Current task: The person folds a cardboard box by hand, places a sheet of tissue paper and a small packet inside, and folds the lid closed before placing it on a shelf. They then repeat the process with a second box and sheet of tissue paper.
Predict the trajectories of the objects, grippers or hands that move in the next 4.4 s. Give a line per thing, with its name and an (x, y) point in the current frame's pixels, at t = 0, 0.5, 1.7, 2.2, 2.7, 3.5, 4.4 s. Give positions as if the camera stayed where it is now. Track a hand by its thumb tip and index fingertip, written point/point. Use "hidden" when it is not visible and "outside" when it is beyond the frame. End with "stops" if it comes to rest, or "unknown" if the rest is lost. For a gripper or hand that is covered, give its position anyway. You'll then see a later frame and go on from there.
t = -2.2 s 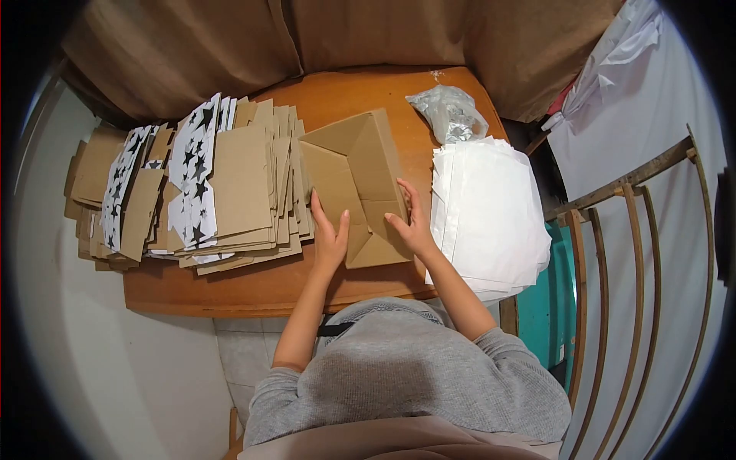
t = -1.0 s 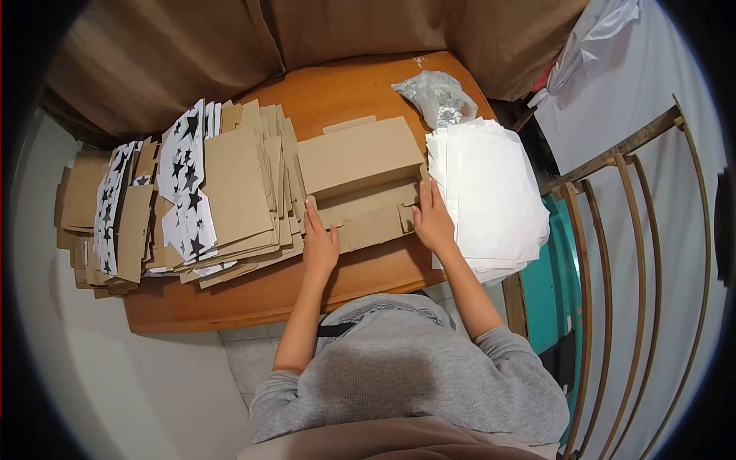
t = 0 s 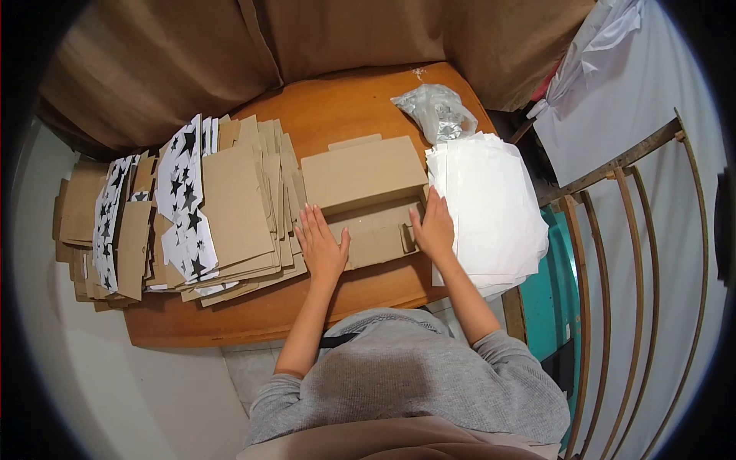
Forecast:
white tissue paper sheet: (488, 210) (488, 210) (479, 185) (395, 174) (368, 187) (365, 194) (370, 193)
left hand: (344, 229)/(313, 206) (353, 241)/(338, 214) (461, 222)/(446, 204) (368, 206)/(360, 205) (345, 213)/(325, 195) (365, 233)/(357, 224) (341, 189)/(329, 173)
right hand: (411, 210)/(434, 187) (433, 214)/(444, 197) (517, 231)/(499, 217) (451, 214)/(448, 205) (417, 220)/(428, 198) (401, 206)/(409, 197) (409, 189)/(416, 181)

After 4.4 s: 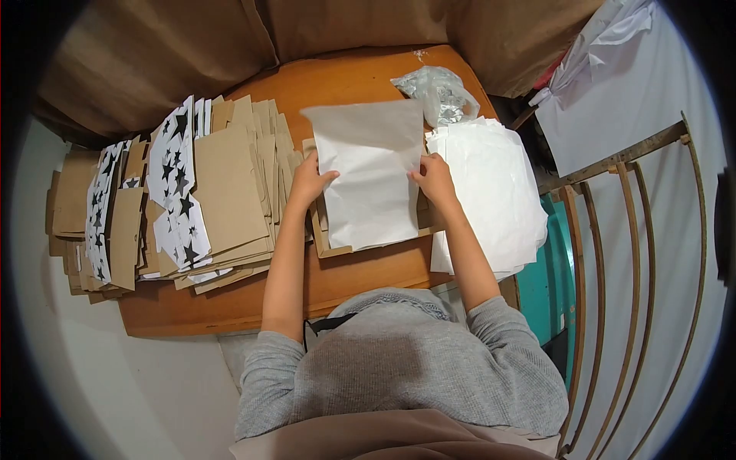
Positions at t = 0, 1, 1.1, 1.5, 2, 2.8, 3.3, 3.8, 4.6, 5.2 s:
white tissue paper sheet: (368, 176) (366, 173) (364, 172) (367, 181) (366, 178) (368, 183) (370, 184) (369, 182) (371, 190) (374, 193)
left hand: (338, 171)/(326, 155) (329, 187)/(311, 167) (328, 184)/(309, 164) (330, 196)/(306, 165) (354, 192)/(360, 159) (344, 186)/(343, 171) (355, 221)/(350, 200) (345, 203)/(339, 195) (337, 219)/(344, 199) (343, 226)/(341, 208)
right hand: (409, 172)/(416, 165) (406, 164)/(416, 161) (408, 158)/(415, 159) (413, 173)/(424, 174) (392, 174)/(392, 149) (398, 176)/(396, 163) (399, 212)/(398, 189) (397, 197)/(403, 181) (410, 199)/(408, 190) (410, 195)/(407, 176)

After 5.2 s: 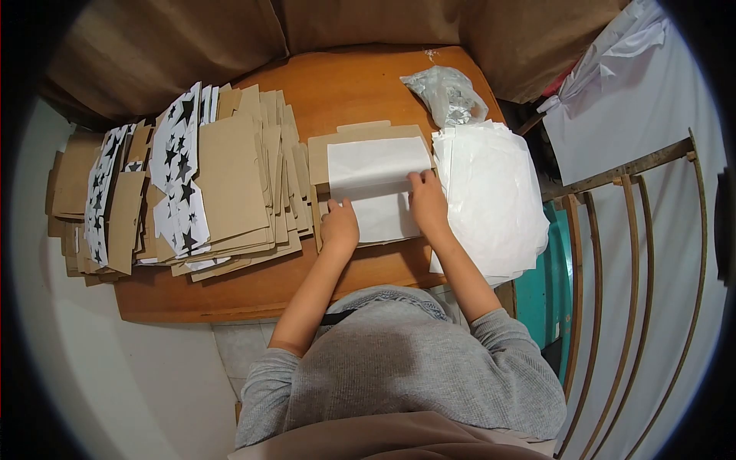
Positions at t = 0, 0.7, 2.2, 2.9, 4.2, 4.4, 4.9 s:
small silvery packet: hidden hidden hidden hidden (418, 174) (400, 194) (379, 204)
left hand: (345, 221)/(343, 203) (343, 192)/(335, 163) (362, 186)/(362, 160) (447, 173)/(448, 156) (418, 173)/(415, 164) (398, 191)/(392, 188) (316, 175)/(304, 167)
right hand: (413, 193)/(412, 175) (408, 174)/(404, 155) (414, 181)/(409, 168) (463, 178)/(464, 174) (427, 174)/(425, 171) (413, 193)/(414, 180) (426, 154)/(430, 145)

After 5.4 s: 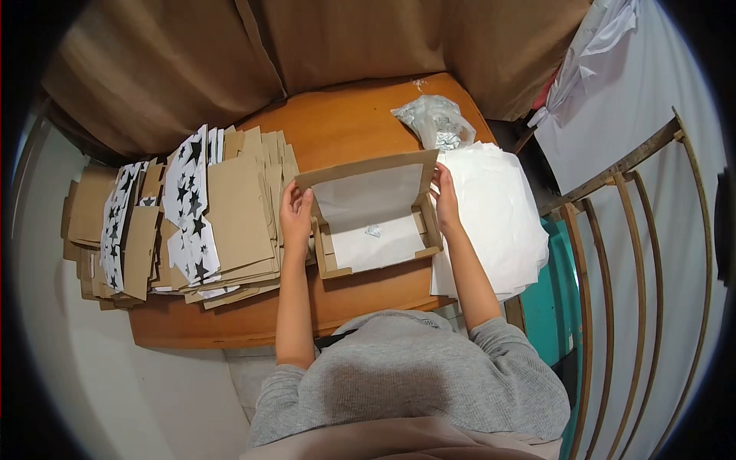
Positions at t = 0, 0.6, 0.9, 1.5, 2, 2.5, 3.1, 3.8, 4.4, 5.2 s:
brown cardboard box: (371, 219) (377, 231) (379, 234) (377, 235) (376, 235) (375, 236) (374, 235) (365, 232) (363, 234) (224, 298)
left hand: (308, 190)/(300, 178) (343, 250)/(320, 233) (356, 272)/(342, 251) (360, 277)/(348, 253) (354, 271)/(350, 253) (355, 274)/(351, 259) (354, 276)/(358, 261) (334, 251)/(326, 238) (371, 275)/(335, 258) (287, 363)/(227, 358)
right hand: (446, 170)/(433, 163) (430, 225)/(436, 204) (422, 245)/(436, 217) (407, 261)/(435, 222) (409, 259)/(432, 228) (421, 251)/(428, 239) (416, 223)/(428, 196) (412, 246)/(418, 231) (407, 257)/(402, 228) (293, 302)/(274, 283)

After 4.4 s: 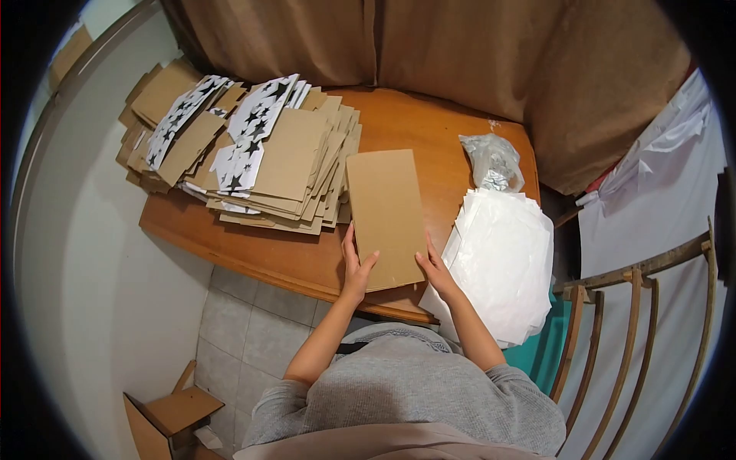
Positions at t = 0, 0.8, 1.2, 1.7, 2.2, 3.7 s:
brown cardboard box: (386, 219) (239, 201) (125, 200) (61, 132) hidden hidden
left hand: (376, 252)/(353, 224) (264, 274)/(218, 244) (148, 263)/(116, 245) (86, 176)/(47, 173) unknown
right hand: (414, 254)/(422, 230) (300, 227)/(293, 206) (169, 219)/(174, 181) (96, 134)/(108, 117) (70, 79)/(79, 55) unknown

